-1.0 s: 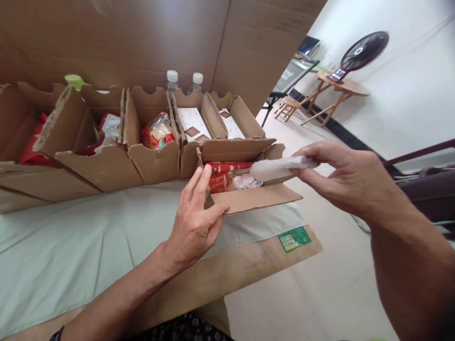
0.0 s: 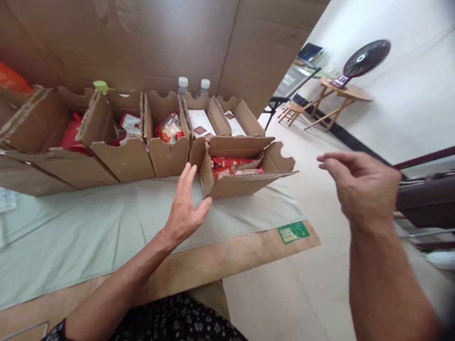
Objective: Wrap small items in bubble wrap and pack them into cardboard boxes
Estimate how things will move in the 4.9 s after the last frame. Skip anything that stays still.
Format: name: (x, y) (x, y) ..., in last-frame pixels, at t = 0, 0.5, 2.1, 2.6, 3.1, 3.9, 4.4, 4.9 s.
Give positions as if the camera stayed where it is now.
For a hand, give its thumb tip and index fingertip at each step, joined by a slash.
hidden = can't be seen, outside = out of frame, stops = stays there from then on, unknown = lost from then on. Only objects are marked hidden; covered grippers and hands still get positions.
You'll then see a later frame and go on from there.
cardboard box with red snack packets: (243, 170) (240, 189) (255, 209) (272, 212) (290, 156) (279, 141) (223, 151) (223, 151)
cardboard box with white carton: (239, 118) (239, 118) (239, 118) (239, 118) (239, 118) (239, 118) (245, 138) (289, 229)
right hand: (305, 158)/(306, 153) (255, 213)/(261, 204) (297, 198)/(277, 181) (242, 253)/(246, 244) (271, 183)/(275, 170) (265, 167)/(267, 163) (244, 152)/(238, 152) (335, 289)/(357, 263)

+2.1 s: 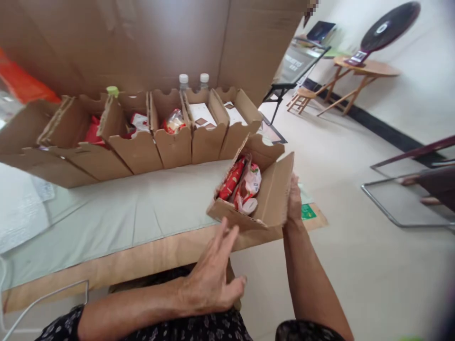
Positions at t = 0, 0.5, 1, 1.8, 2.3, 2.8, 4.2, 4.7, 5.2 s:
cardboard box with red snack packets: (254, 187) (273, 190) (291, 137) (278, 123) (197, 141) stops
cardboard box with white carton: (238, 116) (238, 116) (238, 116) (238, 116) (244, 125) (289, 206) (182, 159) stops
bubble wrap sheet: (18, 208) (18, 208) (18, 208) (18, 208) (18, 208) (18, 208) (18, 208) outside (22, 212)
left hand: (236, 276)/(235, 227) (235, 235)/(237, 204) (258, 190)/(262, 167) (248, 230)/(253, 220) (223, 239)/(232, 227) (227, 214)/(221, 182) (151, 221)/(151, 201) (150, 229)/(154, 218) (126, 242)/(132, 232)
right hand: (295, 176)/(277, 164) (247, 233)/(252, 226) (275, 168)/(279, 156) (268, 153)/(270, 150) (244, 139)/(239, 140) (336, 258)/(360, 236) unknown

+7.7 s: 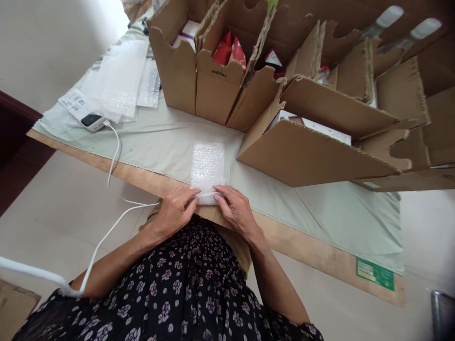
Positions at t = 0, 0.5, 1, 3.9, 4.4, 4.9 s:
bubble wrap sheet: (208, 173) (205, 170) (203, 164) hidden (364, 154) (368, 157)
left hand: (196, 199)/(202, 193) (198, 196)/(203, 185) (196, 179)/(197, 169) (260, 164)/(257, 136) (260, 165)/(261, 138) (258, 166)/(261, 140)
right hand: (219, 197)/(212, 190) (217, 194)/(211, 188) (213, 184)/(208, 178) unknown

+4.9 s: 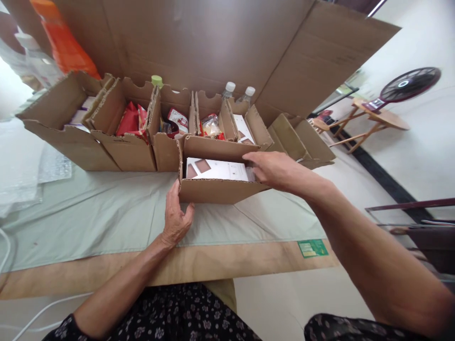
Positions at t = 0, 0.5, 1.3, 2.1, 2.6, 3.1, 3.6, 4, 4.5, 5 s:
cardboard box with white carton: (222, 172) (215, 172) (237, 195) (287, 206) (289, 195) (287, 187) (270, 132) stops
cardboard box with white carton: (247, 125) (247, 125) (247, 125) (247, 125) (247, 125) (247, 125) (247, 125) (247, 125) (245, 139) (287, 236)
left hand: (190, 202)/(181, 181) (196, 202)/(182, 175) (211, 224)/(206, 202) (246, 199)/(247, 183) (244, 221)/(252, 206) (241, 219)/(250, 209) (241, 219)/(250, 210) (242, 218)/(250, 210) (238, 226)/(247, 217) (228, 236)/(223, 199)
right hand: (258, 168)/(245, 165) (242, 199)/(245, 189) (267, 240)/(272, 231) unknown

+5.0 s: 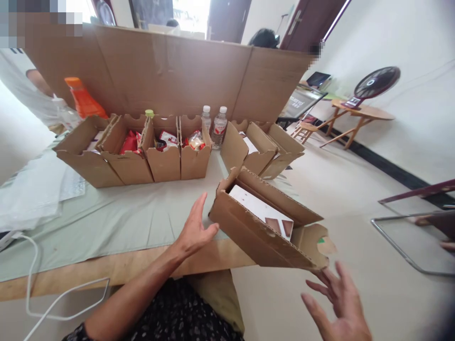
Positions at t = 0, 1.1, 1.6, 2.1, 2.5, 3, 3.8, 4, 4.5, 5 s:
cardboard box with white carton: (267, 220) (198, 174) stops
bubble wrap sheet: (39, 191) (39, 191) (46, 183) (53, 186) (118, 210) (163, 234) (154, 227) (155, 226) (149, 227) (149, 224)
left hand: (214, 224)/(206, 194) (159, 223)/(163, 210) (168, 227)/(170, 212) (171, 227)/(173, 213) (137, 269)/(146, 260) (148, 243)/(145, 226) (136, 254)/(135, 232) (136, 253)/(134, 229) (137, 264)/(145, 253) (135, 250)/(140, 238)
right hand: (298, 285)/(329, 258) (165, 209)/(158, 205) (70, 200)/(62, 204) (50, 195)/(44, 200) (143, 206)/(140, 209) (194, 255)/(190, 255) (165, 236)/(166, 225) (166, 260)/(158, 249) (160, 251)/(153, 251) (160, 253)/(150, 250)

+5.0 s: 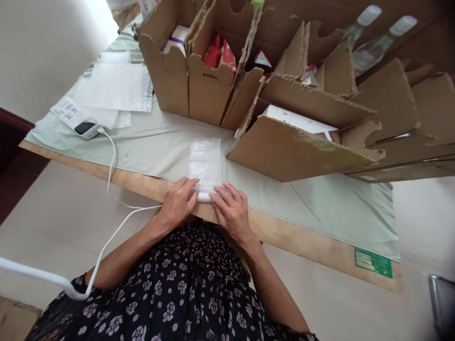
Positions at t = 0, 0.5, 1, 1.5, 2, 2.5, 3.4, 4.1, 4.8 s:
cardboard box with white carton: (300, 134) (300, 134) (300, 134) (300, 134) (300, 134) (300, 134) (300, 134) (298, 138) (297, 156)
bubble wrap sheet: (205, 170) (209, 172) (208, 172) (207, 176) (228, 193) (364, 91) (270, 107) (272, 112) (272, 112)
left hand: (195, 191)/(200, 182) (198, 183)/(203, 177) (195, 182)/(200, 175) (194, 184)/(185, 167) (223, 188)/(216, 171) (226, 182)/(227, 166) (226, 186)/(233, 180) (261, 150)/(248, 111) (258, 186)/(244, 139)
right hand: (217, 204)/(209, 197) (219, 194)/(216, 184) (214, 190)/(212, 179) (214, 182)/(210, 174) (241, 209)/(241, 183) (381, 102)/(394, 76) (269, 108)/(266, 103) (346, 171)/(359, 156) (348, 211)/(372, 186)

